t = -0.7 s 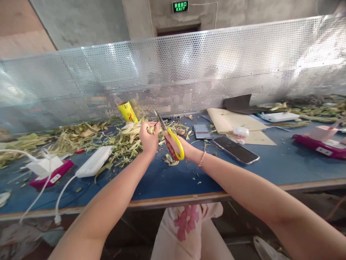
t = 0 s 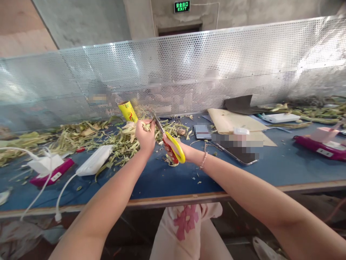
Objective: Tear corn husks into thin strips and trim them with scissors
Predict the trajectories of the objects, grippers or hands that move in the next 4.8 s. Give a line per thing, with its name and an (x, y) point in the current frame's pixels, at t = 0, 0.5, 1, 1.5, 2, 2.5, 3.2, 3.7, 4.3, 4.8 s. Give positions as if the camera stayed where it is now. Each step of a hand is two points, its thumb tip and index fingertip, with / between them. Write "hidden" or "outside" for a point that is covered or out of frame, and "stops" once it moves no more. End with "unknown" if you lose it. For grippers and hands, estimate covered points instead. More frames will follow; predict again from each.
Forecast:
scissors with yellow and red handles: (169, 141) (175, 137) (179, 135) (177, 135) (176, 139) (176, 140) (174, 139) (172, 135) stops
small piece of corn husk: (146, 126) (149, 127) (150, 122) (149, 120) (150, 125) (152, 126) (147, 128) stops
left hand: (154, 122)/(150, 124) (156, 124)/(152, 126) (161, 125)/(152, 123) (155, 121)/(153, 123) (153, 128)/(151, 128) (156, 130)/(154, 130) (149, 128)/(145, 128) stops

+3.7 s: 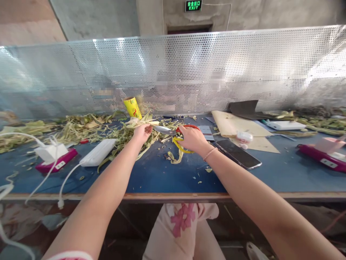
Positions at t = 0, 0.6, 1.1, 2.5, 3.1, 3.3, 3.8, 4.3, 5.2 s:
scissors with yellow and red handles: (175, 134) (176, 133) (176, 132) (175, 135) (175, 135) (176, 135) (178, 130) (184, 145) (184, 145)
small piece of corn husk: (151, 125) (152, 126) (152, 124) (149, 120) (148, 121) (146, 120) (147, 118) (165, 124) (177, 127)
left hand: (150, 125)/(147, 123) (151, 125)/(150, 124) (151, 123)/(149, 122) (149, 120)/(147, 118) (150, 120)/(147, 120) (146, 119)/(143, 119) (152, 119)/(148, 117) (167, 126)/(163, 124) (178, 131)/(175, 128)
right hand: (178, 140)/(180, 133) (179, 139)/(180, 132) (179, 138)/(180, 132) (175, 137)/(180, 137) (177, 137)/(181, 137) (174, 138)/(179, 138) (176, 134)/(180, 135) (177, 128)/(175, 126) (182, 125)/(180, 127)

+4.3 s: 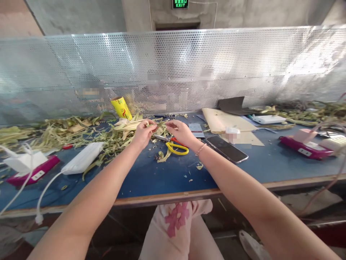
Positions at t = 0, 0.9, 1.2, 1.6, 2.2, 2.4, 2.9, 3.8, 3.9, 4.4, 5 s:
small piece of corn husk: (154, 125) (167, 127) (160, 129) (163, 129) (163, 130) (163, 130) (165, 129) stops
left hand: (157, 126)/(153, 125) (168, 131)/(165, 128) (162, 131)/(158, 126) (163, 135)/(159, 128) (162, 131)/(162, 128) (163, 131)/(161, 129) (162, 130)/(156, 128) (164, 132)/(162, 129) (164, 131)/(163, 129) (170, 137)/(168, 134) (163, 128)/(160, 127)
right hand: (167, 128)/(165, 126) (172, 125)/(170, 127) (175, 131)/(174, 133) (169, 131)/(166, 129) (167, 135)/(165, 132) (165, 136)/(165, 134) (170, 130)/(169, 126) (171, 124)/(173, 123) (171, 124)/(173, 123) (169, 128)/(169, 125) (168, 126)/(172, 125)

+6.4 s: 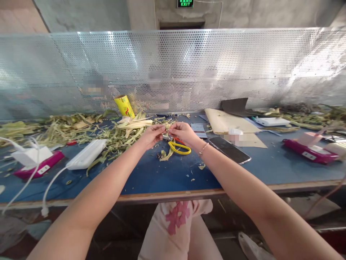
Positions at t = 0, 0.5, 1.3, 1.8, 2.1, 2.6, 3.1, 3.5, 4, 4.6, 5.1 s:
scissors with yellow and red handles: (176, 145) (176, 145) (175, 144) (175, 132) (175, 125) (170, 128) (170, 128) (170, 126) (170, 125) (171, 124) (175, 122)
small piece of corn husk: (167, 129) (167, 129) (159, 127) (156, 120) (146, 119) (142, 117) (144, 119) (146, 121) (147, 122) (148, 122) (150, 120)
left hand: (167, 128)/(164, 128) (168, 131)/(164, 135) (163, 127)/(160, 127) (156, 117)/(159, 124) (143, 115)/(147, 123) (139, 115)/(140, 127) (144, 118)/(141, 127) (147, 120)/(144, 128) (147, 120)/(145, 129) (148, 121)/(145, 129) (150, 118)/(152, 123)
right hand: (166, 130)/(171, 130) (168, 131)/(171, 132) (179, 147)/(178, 140) unknown

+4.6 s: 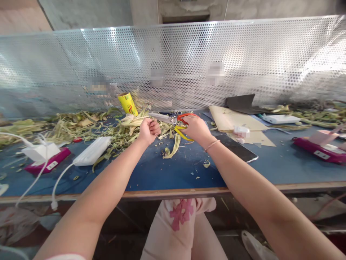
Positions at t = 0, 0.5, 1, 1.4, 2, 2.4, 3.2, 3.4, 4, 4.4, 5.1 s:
scissors with yellow and red handles: (175, 121) (179, 120) (183, 118) (185, 114) (185, 115) (187, 113) (181, 119) (180, 120) (180, 121) (180, 120) (182, 118)
small piece of corn husk: (151, 119) (154, 117) (161, 118) (172, 121) (171, 122) (172, 123) hidden hidden (157, 120) (158, 120) (157, 117)
left hand: (152, 118)/(149, 126) (153, 115)/(155, 120) (161, 117)/(162, 124) (171, 123)/(168, 130) (172, 123)/(167, 130) (169, 121)/(167, 129) unknown
right hand: (180, 128)/(183, 127) (179, 126)/(184, 123) (176, 125)/(181, 124) (173, 123)/(179, 119) (175, 123)/(178, 120) (177, 121)/(180, 119) (182, 126)/(187, 119) (182, 126)/(186, 120) (183, 127)/(186, 121) (184, 127)/(186, 121) (183, 125)/(189, 121)

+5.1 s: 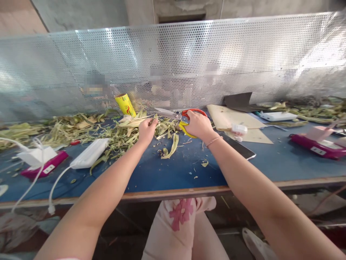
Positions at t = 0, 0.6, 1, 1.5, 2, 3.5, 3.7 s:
scissors with yellow and red handles: (180, 118) (177, 120) (176, 120) (176, 119) (178, 119) (184, 141) (184, 141)
small piece of corn husk: (155, 118) (154, 118) (154, 118) (154, 118) (154, 117) (170, 125) (170, 125)
left hand: (157, 119)/(157, 126) (156, 121)/(157, 125) (157, 121)/(156, 125) (158, 121)/(155, 126) (158, 119)/(158, 124) (172, 126)/(168, 134) (175, 127)/(169, 134)
right hand: (181, 125)/(187, 120) (181, 127)/(185, 121) (184, 127)/(184, 121) (182, 126)/(185, 123) (184, 124)/(187, 124) (170, 125)/(166, 125) (172, 125)/(167, 123)

